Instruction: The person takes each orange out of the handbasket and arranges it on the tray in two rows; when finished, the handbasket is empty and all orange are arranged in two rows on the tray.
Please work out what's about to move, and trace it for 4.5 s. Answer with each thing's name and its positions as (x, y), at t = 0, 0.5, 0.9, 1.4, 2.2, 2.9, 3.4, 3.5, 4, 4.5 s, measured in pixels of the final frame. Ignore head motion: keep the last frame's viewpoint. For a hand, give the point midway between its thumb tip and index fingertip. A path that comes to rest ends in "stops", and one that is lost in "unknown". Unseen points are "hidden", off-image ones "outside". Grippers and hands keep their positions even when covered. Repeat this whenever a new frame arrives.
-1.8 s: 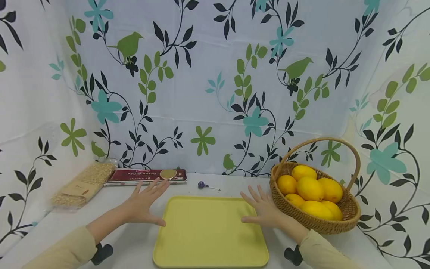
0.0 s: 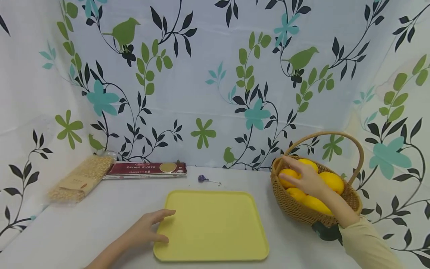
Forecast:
yellow-orange orange: (312, 183) (312, 183) (312, 183) (312, 183) (312, 183) (313, 181) (313, 179) (312, 174) (308, 162) (287, 162)
left hand: (170, 225) (165, 223) (164, 223) (162, 222) (163, 222) (163, 222) (164, 224) (163, 224) (160, 224) (159, 228)
right hand: (276, 166) (297, 152) (301, 148) (303, 151) (299, 164) unknown

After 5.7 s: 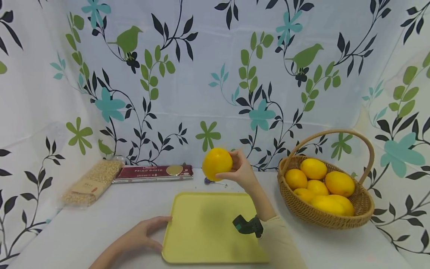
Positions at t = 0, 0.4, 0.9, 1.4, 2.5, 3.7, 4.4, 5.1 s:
yellow-orange orange: (217, 164) (205, 170) (197, 180) (192, 183) (186, 193) stops
right hand: (219, 164) (208, 171) (198, 180) (191, 181) (184, 187) (181, 187) (187, 180) (207, 162)

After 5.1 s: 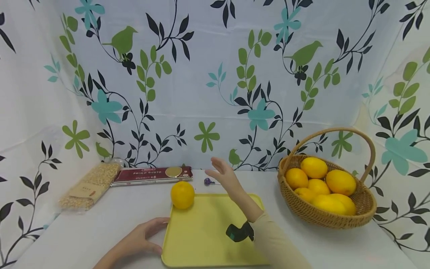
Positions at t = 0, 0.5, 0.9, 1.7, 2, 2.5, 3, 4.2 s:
right hand: (206, 164) (222, 163) (254, 159) (282, 168) (286, 176) (299, 183) (312, 194) (321, 199)

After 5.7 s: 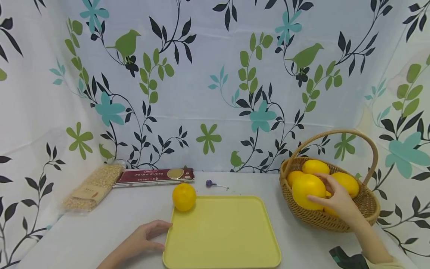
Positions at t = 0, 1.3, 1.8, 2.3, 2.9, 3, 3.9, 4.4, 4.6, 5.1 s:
yellow-orange orange: (309, 192) (239, 184) (224, 185) (213, 189) (209, 196) stops
right hand: (307, 183) (239, 180) (224, 180) (213, 185) (208, 191) (207, 191) (208, 191) (210, 190) (212, 186) (222, 175)

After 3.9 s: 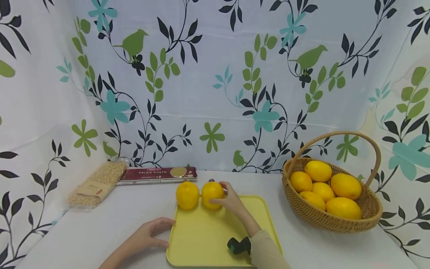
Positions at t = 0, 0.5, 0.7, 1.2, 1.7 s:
right hand: (211, 189) (213, 188) (216, 184) (226, 173) (256, 169)

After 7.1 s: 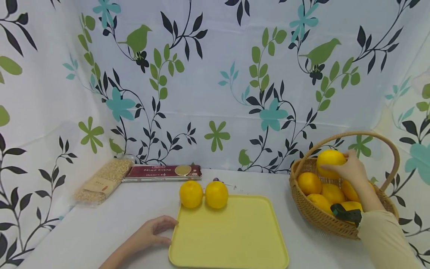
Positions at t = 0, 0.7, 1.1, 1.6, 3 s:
yellow-orange orange: (331, 164) (335, 167) (332, 171) (298, 175) (252, 179)
right hand: (329, 159) (336, 163) (331, 170) (299, 175) (253, 178)

